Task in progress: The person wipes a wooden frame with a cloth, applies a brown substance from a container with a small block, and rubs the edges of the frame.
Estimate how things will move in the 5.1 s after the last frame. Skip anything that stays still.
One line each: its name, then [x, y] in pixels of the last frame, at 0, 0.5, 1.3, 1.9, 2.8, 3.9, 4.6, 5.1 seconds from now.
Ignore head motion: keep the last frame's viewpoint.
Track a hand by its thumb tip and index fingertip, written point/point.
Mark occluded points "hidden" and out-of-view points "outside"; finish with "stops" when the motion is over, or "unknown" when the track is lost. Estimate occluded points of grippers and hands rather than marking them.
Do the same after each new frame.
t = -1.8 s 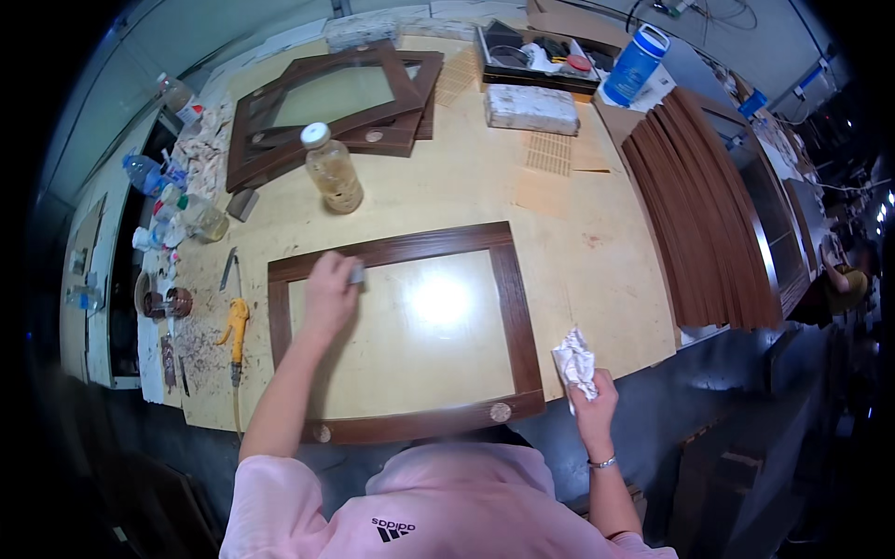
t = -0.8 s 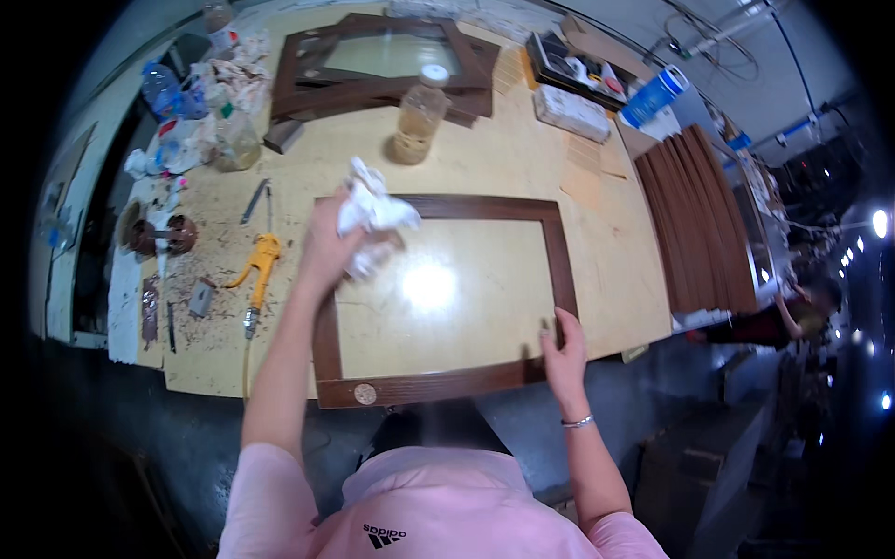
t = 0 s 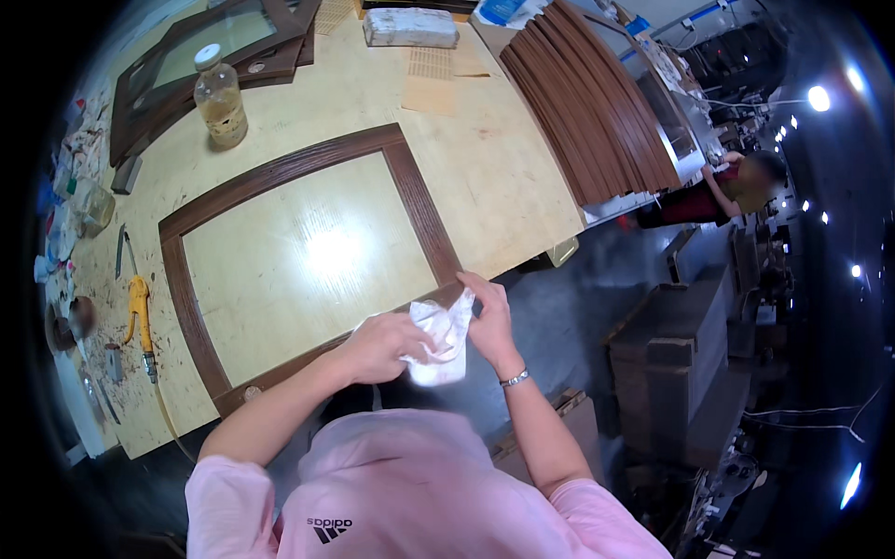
wooden frame with glass pane: [308, 259] [308, 259] [302, 258] [294, 260] [322, 285] [335, 273] [300, 144] [310, 230]
white cloth: [441, 340] [291, 377] [225, 292] [274, 433] [186, 275] [151, 305] [178, 307] [194, 356]
left hand: [399, 352]/[425, 351] [272, 396]/[283, 373] [212, 329]/[220, 301] [265, 467]/[262, 443] [184, 281]/[169, 264] [147, 326]/[140, 311] [146, 303]/[137, 286] [170, 322]/[167, 322]
right hand: [463, 307]/[461, 276] [463, 307]/[464, 271] [371, 348]/[358, 321] [374, 337]/[360, 322] [396, 364]/[388, 357] [377, 369]/[374, 360] [355, 45]/[389, 11] [304, 129]/[329, 128]

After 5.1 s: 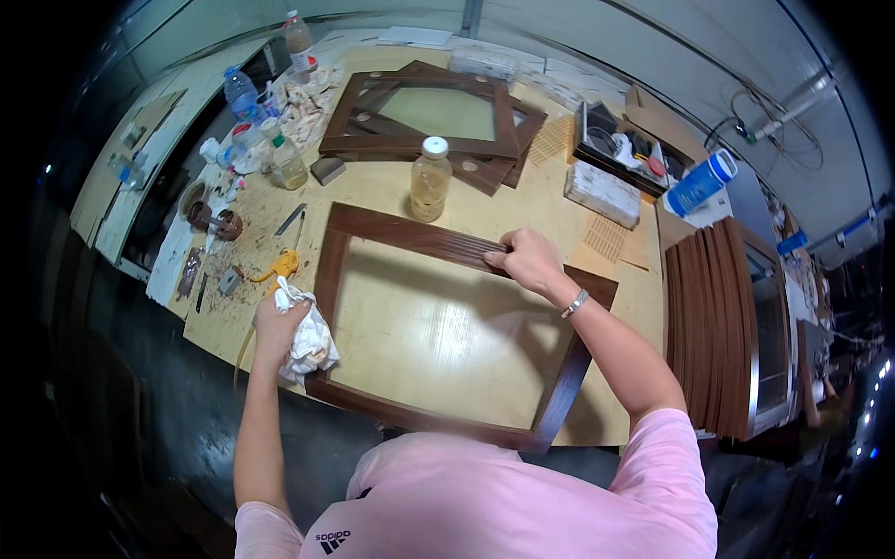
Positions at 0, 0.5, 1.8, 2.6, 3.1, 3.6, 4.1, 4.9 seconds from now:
wooden frame with glass pane: [450, 328] [440, 338] [449, 335] [449, 341] [446, 339] [454, 344] [465, 338] [457, 345]
white cloth: [306, 338] [292, 360] [477, 386] [487, 399] [485, 397] [491, 400] [501, 403] [498, 398]
small grey sanding block: [229, 281] [229, 281] [229, 281] [229, 281] [229, 281] [229, 281] [229, 281] [326, 260]
left hand: [306, 304]/[304, 301] [282, 339]/[279, 332] [450, 257]/[445, 241] [423, 245]/[422, 240] [388, 235]/[394, 230] [400, 237]/[401, 232] [268, 251]/[267, 241] [330, 268]/[332, 247]
right hand: [489, 256]/[507, 265] [486, 271]/[497, 268] [516, 379]/[515, 358] [517, 403]/[520, 391] [513, 402]/[520, 389] [518, 403]/[525, 391] stops

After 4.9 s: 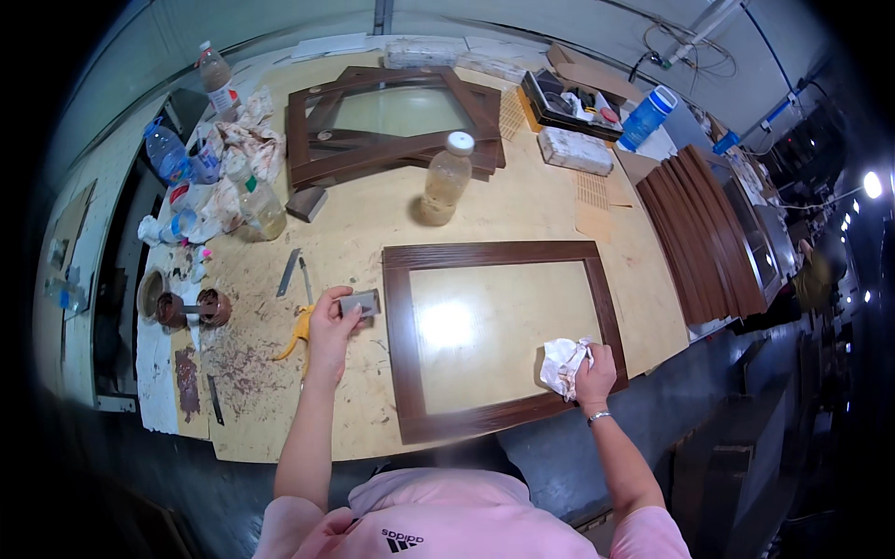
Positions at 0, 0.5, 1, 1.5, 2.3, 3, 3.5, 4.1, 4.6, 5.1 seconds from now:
white cloth: [564, 365] [560, 367] [508, 392] [514, 399] [555, 385] [605, 346] [574, 322] [616, 309] [650, 317] [658, 330]
small grey sanding block: [359, 303] [380, 235] [369, 273] [383, 397] [412, 456] [426, 429] [415, 431] [414, 466] [515, 439] [633, 373]
left hand: [360, 311]/[351, 288] [376, 242]/[374, 225] [370, 280]/[367, 264] [385, 407]/[376, 390] [422, 453]/[402, 453] [439, 434]/[429, 426] [417, 428]/[402, 424] [409, 459]/[394, 465] [517, 432]/[506, 435] [631, 380]/[633, 361]
right hand: [586, 358]/[588, 347] [583, 361]/[585, 347] [507, 422]/[508, 385] [515, 427]/[514, 410] [563, 389]/[565, 385] [608, 343]/[613, 347] [578, 316]/[581, 313] [618, 299]/[623, 302] [652, 309]/[657, 314] [662, 325]/[666, 326]

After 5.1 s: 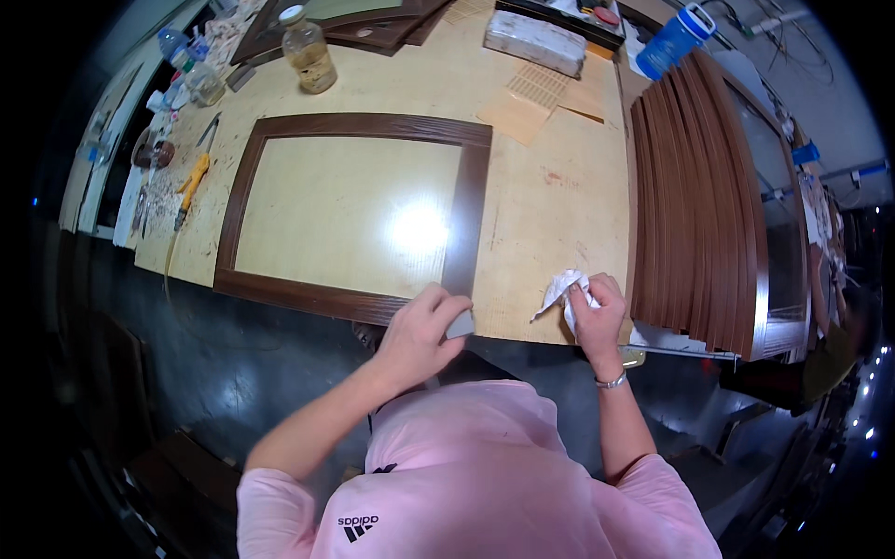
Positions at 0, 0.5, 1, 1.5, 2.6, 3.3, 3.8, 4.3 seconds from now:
wooden frame with glass pane: [352, 217] [352, 217] [352, 217] [352, 217] [361, 217] [361, 218] [366, 213] [412, 219]
white cloth: [565, 295] [544, 366] [565, 347] [538, 285] [467, 280] [471, 275] [487, 272] [521, 290]
small grey sanding block: [459, 324] [509, 169] [489, 322] [394, 312] [327, 233] [321, 234] [195, 235] [161, 209]
left hand: [458, 334]/[467, 306] [487, 173]/[490, 159] [457, 329]/[484, 305] [383, 320]/[383, 290] [338, 236]/[330, 223] [346, 235]/[335, 223] [208, 234]/[209, 224] [167, 208]/[162, 203]
right hand: [573, 290]/[582, 294] [545, 369]/[553, 369] [569, 348]/[575, 348] [535, 289]/[540, 281] [461, 301]/[474, 275] [466, 299]/[483, 265] [478, 303]/[495, 268] [507, 323]/[529, 281]

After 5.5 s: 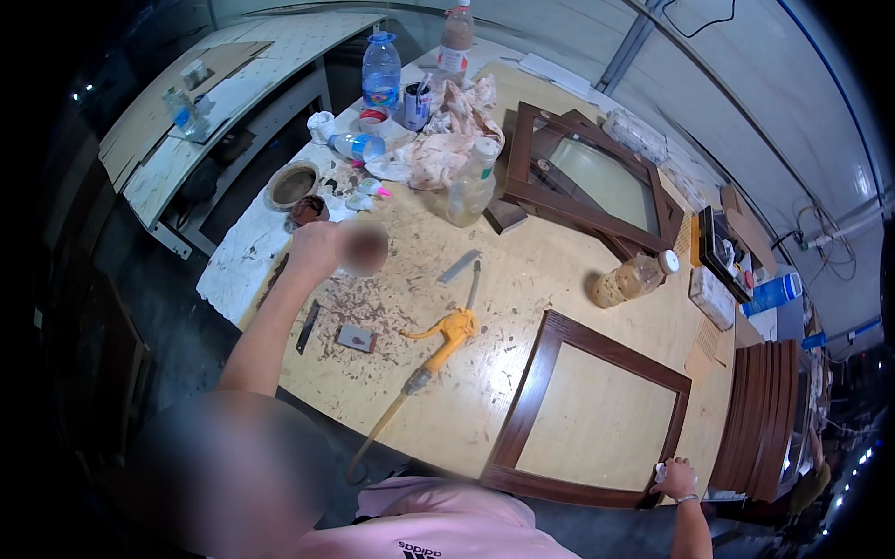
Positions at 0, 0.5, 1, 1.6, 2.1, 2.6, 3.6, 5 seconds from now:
wooden frame with glass pane: [594, 415] [593, 427] [573, 411] [612, 433] [599, 423] [595, 420] [655, 437] [711, 460]
white cloth: [660, 472] [656, 480] [657, 477] [644, 493] [682, 479] [699, 437] [693, 446] [693, 446]
left hand: [340, 240]/[341, 238] [343, 234]/[347, 227] [317, 263]/[323, 251] [543, 482]/[555, 476] [552, 477]/[555, 477] [557, 487]/[560, 478] [597, 513]/[624, 493] [621, 531]/[649, 515]
right hand: [649, 494]/[667, 469] [651, 496]/[660, 473] [643, 478]/[655, 474] [637, 496]/[646, 489] [676, 481]/[683, 476] [683, 453]/[691, 446] [687, 426]/[673, 420] [753, 462]/[749, 446]

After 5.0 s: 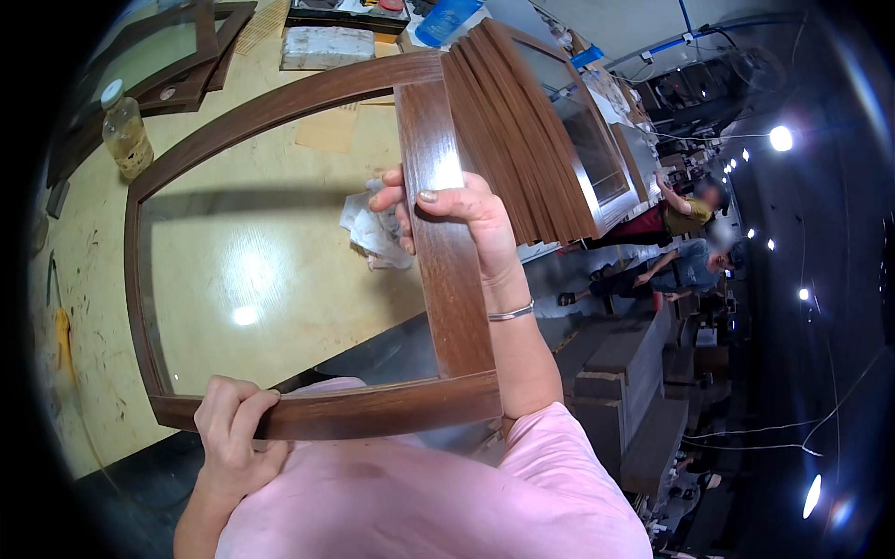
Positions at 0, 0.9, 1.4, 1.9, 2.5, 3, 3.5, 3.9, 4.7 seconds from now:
wooden frame with glass pane: [301, 252] [274, 270] [229, 275] [227, 275] [222, 285] [230, 266] [230, 267] [220, 265] [184, 293]
left hand: [275, 432]/[270, 399] [199, 355]/[211, 344] [157, 331]/[170, 333] [162, 352]/[164, 336] [200, 394]/[202, 380] [170, 432]/[169, 425] [168, 404]/[171, 394] [178, 397]/[181, 395] unknown
right hand: [426, 197]/[397, 175] [364, 302]/[362, 277] [300, 337]/[296, 341] [292, 331]/[291, 352] [284, 334]/[283, 346] [302, 340]/[298, 350] [297, 332]/[290, 355] [297, 329]/[291, 357] [151, 348]/[166, 353]

